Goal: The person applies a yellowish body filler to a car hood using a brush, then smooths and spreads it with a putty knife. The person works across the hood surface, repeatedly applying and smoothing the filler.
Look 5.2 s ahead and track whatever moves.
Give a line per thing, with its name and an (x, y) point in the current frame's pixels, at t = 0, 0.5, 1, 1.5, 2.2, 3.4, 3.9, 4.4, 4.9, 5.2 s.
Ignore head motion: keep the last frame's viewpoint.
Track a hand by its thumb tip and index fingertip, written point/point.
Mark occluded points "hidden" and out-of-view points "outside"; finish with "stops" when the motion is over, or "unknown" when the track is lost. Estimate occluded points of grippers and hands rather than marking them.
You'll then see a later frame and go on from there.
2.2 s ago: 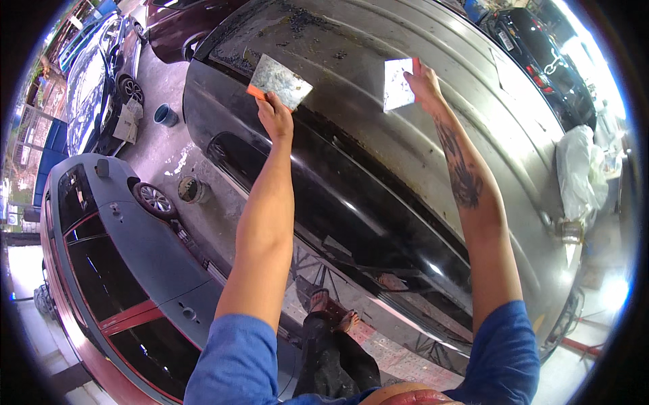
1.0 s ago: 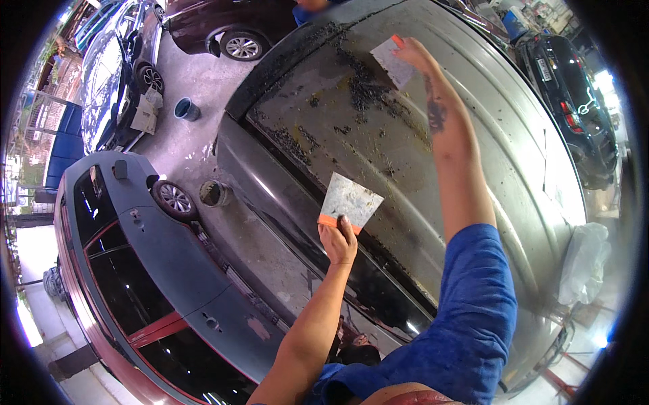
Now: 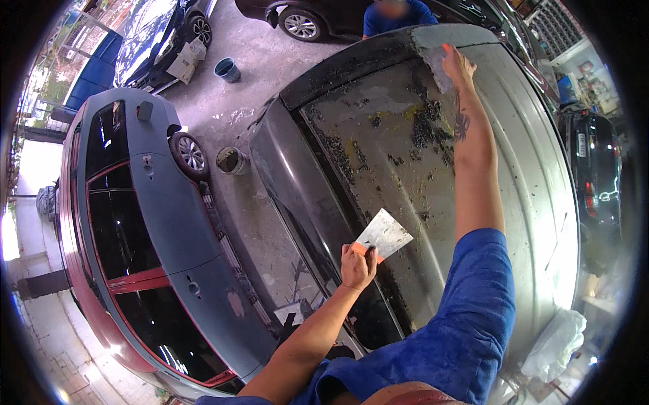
steel scraper with orange handle: (439, 67) (416, 81) (425, 112) (421, 136) (448, 134) (414, 76) (379, 76) (358, 78) (339, 88) (339, 86)
right hand: (448, 58)/(450, 47) (427, 77)/(425, 58) (435, 110)/(434, 89) (439, 132)/(439, 109) (462, 130)/(467, 113) (415, 68)/(419, 53) (386, 70)/(389, 52) (370, 73)/(367, 53) (348, 80)/(334, 65) (337, 80)/(321, 65)

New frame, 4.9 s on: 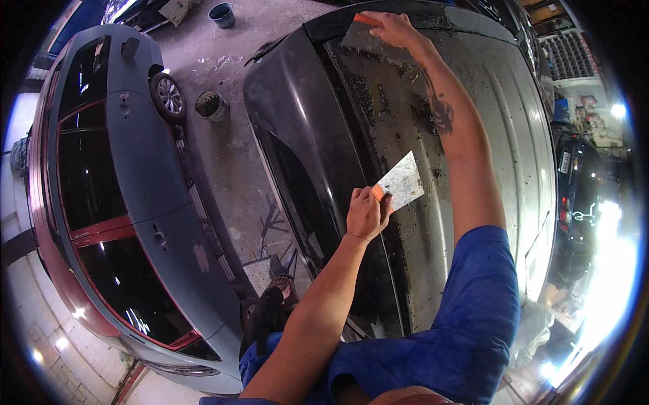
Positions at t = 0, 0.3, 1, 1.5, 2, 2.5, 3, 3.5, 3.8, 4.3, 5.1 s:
steel scraper with orange handle: (364, 35) (368, 32) (390, 60) (402, 59) (400, 110) (357, 50) (355, 52) (362, 43) (346, 40) (356, 42) (346, 43)
right hand: (375, 30)/(364, 13) (368, 26)/(355, 8) (389, 53)/(371, 35) (393, 56)/(380, 36) (394, 96)/(380, 80) (353, 37)/(348, 19) (356, 44)/(350, 27) (359, 31)/(359, 14) (341, 26)/(337, 12) (350, 36)/(345, 21) (345, 36)/(340, 22)

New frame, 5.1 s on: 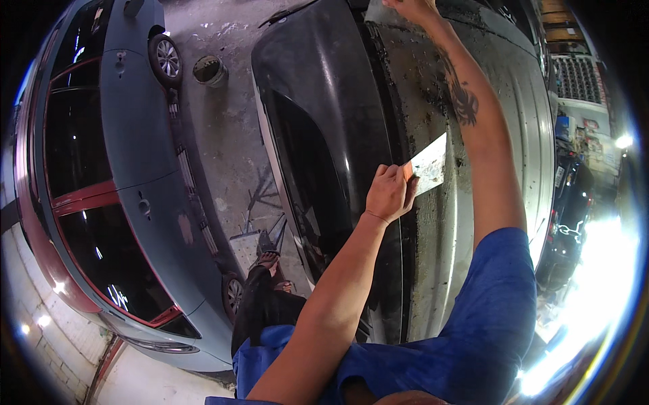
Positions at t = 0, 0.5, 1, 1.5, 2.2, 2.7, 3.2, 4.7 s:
steel scraper with orange handle: (427, 165) (426, 161) (425, 159) (427, 158) (430, 158) (433, 162) (435, 254) (400, 312)
steel scraper with orange handle: (383, 13) (408, 71) (407, 71) (412, 82) (416, 95) (443, 94) (434, 107) (435, 207)
left hand: (415, 180)/(406, 175) (415, 174)/(406, 169) (411, 169)/(402, 166) (414, 167)/(406, 164) (416, 166)/(409, 165) (417, 169)/(414, 162) (431, 251)/(432, 240) (387, 309)/(397, 298)
right hand: (384, 6)/outside (403, 61)/(392, 40) (402, 57)/(396, 37) (407, 70)/(404, 48) (412, 84)/(405, 64) (438, 88)/(441, 64) (425, 107)/(436, 76) (430, 205)/(438, 177)

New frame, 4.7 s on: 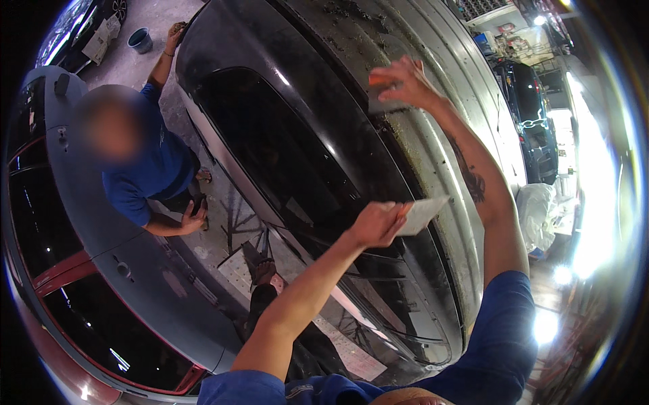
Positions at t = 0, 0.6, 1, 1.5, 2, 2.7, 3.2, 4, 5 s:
steel scraper with orange handle: (421, 215) (372, 265) (345, 286) (329, 297) (321, 312) (323, 320) (321, 324) (327, 327) (340, 324)
steel scraper with orange handle: (386, 95) (386, 78) (389, 103) (408, 133) (415, 158) (430, 176) (442, 207) (462, 240) (472, 255)
left hand: (405, 217)/(409, 203) (357, 273)/(356, 270) (332, 294)/(333, 291) (317, 304)/(314, 307) (310, 322)/(306, 323) (313, 331)/(308, 334) (313, 332)/(307, 334) (316, 334)/(312, 339) (329, 331)/(325, 337)
right hand: (380, 95)/(372, 68) (380, 83)/(374, 54) (382, 101)/(375, 73) (401, 132)/(395, 105) (411, 157)/(405, 131) (425, 175)/(423, 151) (438, 208)/(438, 184) (459, 239)/(461, 220) (475, 256)/(482, 249)

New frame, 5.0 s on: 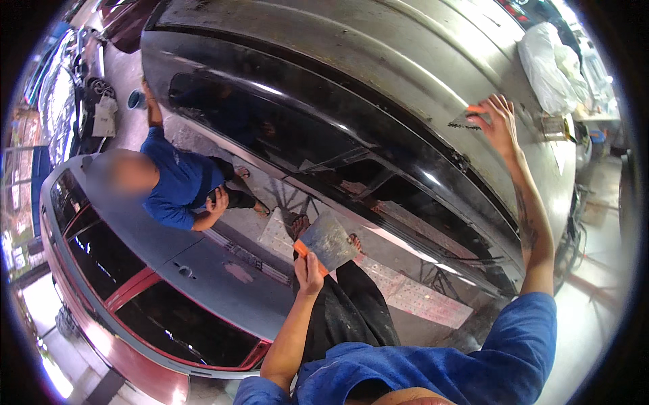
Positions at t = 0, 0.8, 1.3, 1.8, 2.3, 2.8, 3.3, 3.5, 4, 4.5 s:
steel scraper with orange handle: (326, 243) (313, 49) (317, 39) (319, 32) (331, 30) (331, 51) (330, 72) (328, 72) (323, 72) hidden
steel scraper with orange handle: (469, 117) (384, 30) (250, 1) (220, 33) (215, 31) (209, 27) (191, 28) (183, 19) stops
left hand: (310, 251)/(314, 262) (301, 55)/(309, 56) (302, 34)/(303, 42) (314, 52)/(310, 42) (325, 59)/(322, 49) (329, 68)/(325, 53) (323, 66)/(321, 58) (319, 63)/(316, 57) (319, 63)/(317, 57) (311, 58)/(312, 49)
right hand: (474, 118)/(476, 105) (402, 35)/(404, 28) (254, 2)/(255, 1) (220, 38)/(223, 36) (215, 34)/(219, 34) (202, 29)/(206, 29) (192, 34)/(194, 33) (183, 22)/(184, 23) (176, 31)/(181, 30) (169, 26)/(173, 25)

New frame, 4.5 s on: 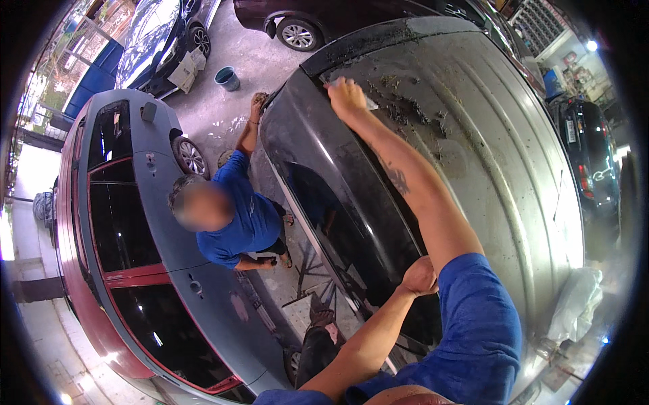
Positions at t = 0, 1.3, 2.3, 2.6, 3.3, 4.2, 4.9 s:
steel scraper with orange handle: (349, 94) (346, 80) (371, 72) (408, 75) (383, 105) (426, 116) (388, 125)
left hand: (446, 276)/(450, 260) (444, 279)/(445, 269) (441, 280)/(440, 272) (444, 277)/(442, 270) (442, 272)/(439, 268) (444, 267)/(437, 267) (443, 264)/(441, 261)
right hand: (334, 90)/(336, 90) (315, 73)/(317, 72) (341, 60)/(342, 59) (381, 51)/(381, 52) (381, 114)/(382, 112) (430, 110)/(427, 109) (386, 133)/(385, 129)

